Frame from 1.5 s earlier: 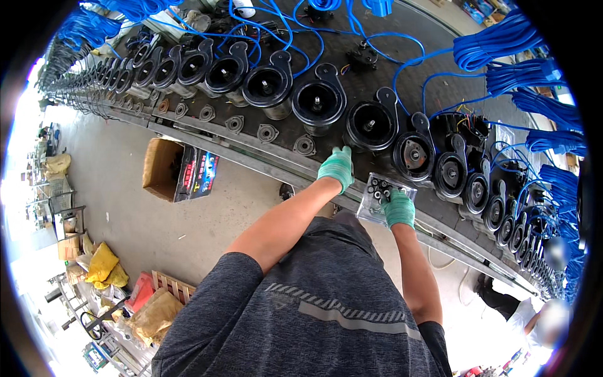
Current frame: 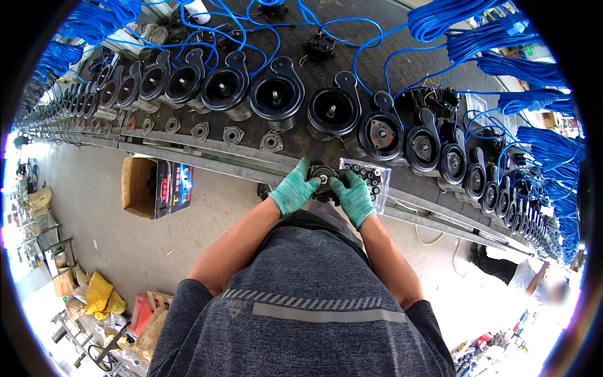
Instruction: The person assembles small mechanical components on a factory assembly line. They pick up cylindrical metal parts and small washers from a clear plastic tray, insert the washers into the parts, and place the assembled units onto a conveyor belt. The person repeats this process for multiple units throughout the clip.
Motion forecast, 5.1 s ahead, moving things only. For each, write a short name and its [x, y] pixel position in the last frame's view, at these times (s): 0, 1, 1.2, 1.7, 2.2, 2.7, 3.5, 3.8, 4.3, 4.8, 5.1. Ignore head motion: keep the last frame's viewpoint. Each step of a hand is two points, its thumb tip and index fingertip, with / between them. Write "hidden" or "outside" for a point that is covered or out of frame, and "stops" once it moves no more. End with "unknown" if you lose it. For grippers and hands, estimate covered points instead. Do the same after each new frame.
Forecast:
gray triangular metal plate: [323, 179] [315, 180] [319, 158] [333, 107] stops
gray triangular metal plate: [271, 141] [271, 141] [271, 141] [271, 141] [275, 139] [276, 139] [311, 171] [314, 171] [313, 174] [300, 160] [276, 90]
left hand: [321, 182]/[324, 163] [314, 186]/[315, 168] [312, 171]/[311, 145] [274, 153]/[258, 134] [283, 150]/[267, 132] [284, 150]/[270, 131] [302, 159]/[307, 151] [306, 170]/[308, 155] [308, 180]/[310, 161] [293, 168]/[286, 145] [249, 169]/[242, 152]
right hand: [330, 180]/[330, 178] [317, 185]/[323, 178] [324, 166]/[326, 154] [336, 122]/[332, 110] [363, 193]/[366, 185] [352, 191]/[363, 182] [309, 180]/[318, 165] [316, 175]/[333, 160] [317, 176]/[321, 172] [302, 164]/[309, 155] [286, 98]/[285, 88]

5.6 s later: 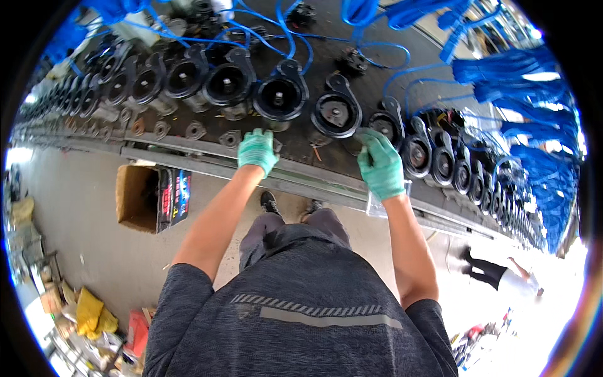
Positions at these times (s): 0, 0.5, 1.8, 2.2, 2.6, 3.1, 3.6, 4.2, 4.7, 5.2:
clear plastic tray of washers: [386, 199] [383, 198] [308, 170] stops
gray triangular metal plate: [274, 145] [272, 147] [257, 163] [266, 165] [269, 167] [270, 167] [270, 130] [277, 95] stops
small round washer: hidden hidden [297, 167] [267, 164] [270, 168] [272, 171] hidden hidden hidden hidden
left hand: [274, 156]/[269, 134] [272, 158]/[268, 132] [251, 159]/[259, 152] [257, 162]/[266, 152] [265, 169]/[270, 154] [269, 171]/[273, 158] [257, 151]/[256, 129] [240, 151]/[230, 127] [240, 153]/[234, 131] [241, 153]/[235, 131]
right hand: [367, 147]/[361, 135] [356, 198]/[364, 195] [295, 169]/[300, 162] [269, 172]/[275, 158] [279, 169]/[281, 164] [273, 173]/[280, 172] [274, 139]/[276, 128] [298, 123]/[292, 110] [324, 185]/[334, 177] [324, 184]/[327, 182]

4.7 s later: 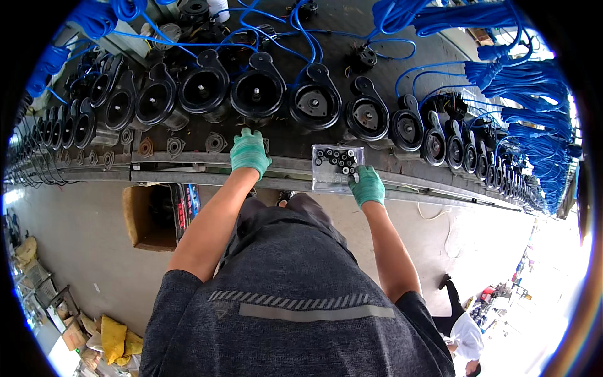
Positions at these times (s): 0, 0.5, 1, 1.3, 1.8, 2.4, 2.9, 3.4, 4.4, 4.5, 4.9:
gray triangular metal plate: [262, 146] [260, 145] [286, 164] [273, 163] [265, 163] [262, 161] [259, 86] [256, 91] stops
rust-stained gray triangular metal plate: [216, 143] [216, 143] [216, 143] [216, 143] [216, 143] [216, 143] [216, 143] [220, 144] [230, 158] [239, 165] [246, 166]
small round washer: hidden [350, 171] [288, 165] [274, 164] [266, 164] hidden hidden hidden hidden hidden hidden
left hand: [266, 159]/[256, 137] [266, 159]/[255, 137] [276, 157]/[282, 147] [266, 167]/[271, 151] [263, 170]/[266, 154] [260, 165]/[260, 153] [219, 158]/[205, 141] [223, 156]/[222, 131] [235, 151]/[233, 148] [241, 155]/[239, 154] [234, 151]/[248, 152]
right hand: [351, 180]/[358, 170] [351, 179]/[353, 176] [292, 167]/[295, 166] [280, 166]/[288, 160] [272, 168]/[275, 162] [267, 166]/[270, 161] [267, 94]/[265, 82] [328, 123]/[323, 111] [345, 175]/[350, 172] [343, 178]/[347, 171] [334, 176]/[339, 169]

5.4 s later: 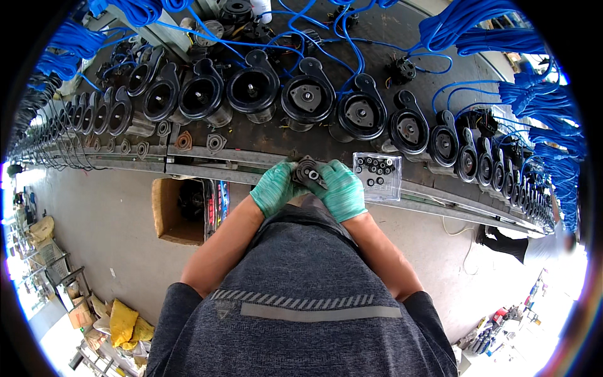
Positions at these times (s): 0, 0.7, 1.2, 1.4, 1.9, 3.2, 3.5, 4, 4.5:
clear plastic tray of washers: [377, 176] [377, 176] [377, 176] [377, 176] [377, 176] [377, 176] [377, 176] [377, 175] [295, 171]
rust-stained gray triangular metal plate: [308, 172] [311, 177] [307, 175] [306, 161] [277, 102] [248, 84] stops
gray triangular metal plate: [216, 142] [216, 142] [216, 142] [216, 142] [216, 142] [216, 142] [220, 143] [223, 142] [217, 161]
small round washer: [313, 174] [311, 178] [308, 178] [301, 159] [280, 101] hidden hidden hidden hidden
left hand: [293, 162]/[307, 162] [309, 179]/[314, 164] [303, 180]/[306, 164] [302, 170]/[300, 148] [253, 171]/[254, 161] [224, 159]/[209, 146] [227, 154]/[213, 133] [229, 150]/[222, 129] [202, 151]/[217, 147]
right hand: [310, 188]/[315, 173] [317, 178]/[320, 175] [310, 180]/[314, 176] [309, 165]/[313, 158] [293, 103]/[287, 93] [261, 87]/[251, 77] [261, 107]/[253, 97] [360, 187]/[371, 179] [269, 180]/[274, 170]

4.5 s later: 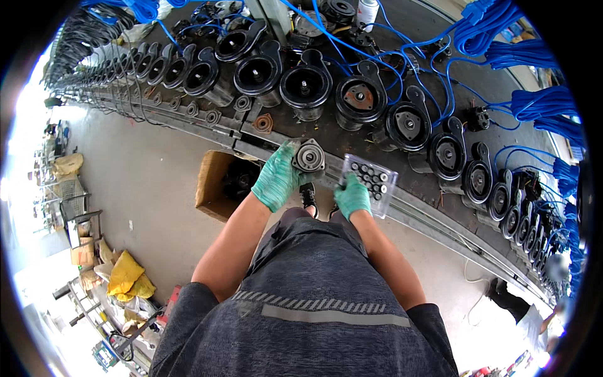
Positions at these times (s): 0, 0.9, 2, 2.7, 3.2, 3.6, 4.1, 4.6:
clear plastic tray of washers: [368, 186] [349, 174] stops
gray triangular metal plate: [309, 156] [288, 162] [270, 154] [287, 165] [294, 167] [295, 166] [301, 130] [311, 83]
small round washer: hidden hidden [289, 158] [286, 167] [293, 170] [294, 169] hidden hidden
left hand: [295, 142]/[309, 142] [284, 160]/[288, 149] [260, 164]/[270, 138] [277, 171]/[284, 149] [289, 175]/[291, 153] [288, 172]/[293, 154] [281, 164]/[277, 135] [272, 131]/[259, 115]
right hand: [338, 186]/[344, 178] [361, 183]/[364, 177] [295, 161]/[295, 157] [294, 167]/[303, 160] [296, 173]/[299, 170] [297, 173]/[299, 168] [297, 138]/[296, 125] [312, 92]/[307, 82]

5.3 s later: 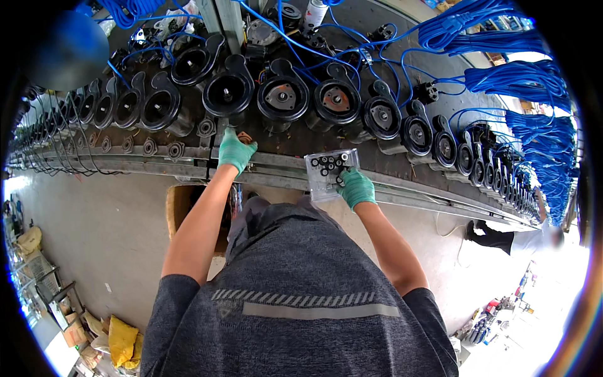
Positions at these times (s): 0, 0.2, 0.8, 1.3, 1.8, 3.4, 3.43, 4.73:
rusty orange triangular metal plate: [244, 139] [267, 159] [296, 173] [300, 179] [304, 178] [230, 82] [230, 85] [232, 90]
gray triangular metal plate: [206, 127] [206, 127] [206, 127] [206, 127] [206, 127] [206, 127] [206, 127] [268, 164]
small round washer: hidden [351, 170] [299, 175] [302, 183] [304, 182] hidden hidden hidden
left hand: [255, 145]/[242, 135] [263, 149]/[265, 147] [294, 178]/[297, 158] [299, 184]/[303, 166] [305, 187]/[306, 164] [217, 162]/[208, 152] [216, 158]/[206, 147] [257, 158]/[261, 148]
right hand: [338, 186]/[342, 178] [338, 184]/[343, 179] [305, 177]/[306, 170] [308, 184]/[307, 178] [307, 190]/[305, 173] [239, 89]/[230, 78] [239, 91]/[229, 80] [318, 169]/[320, 166]

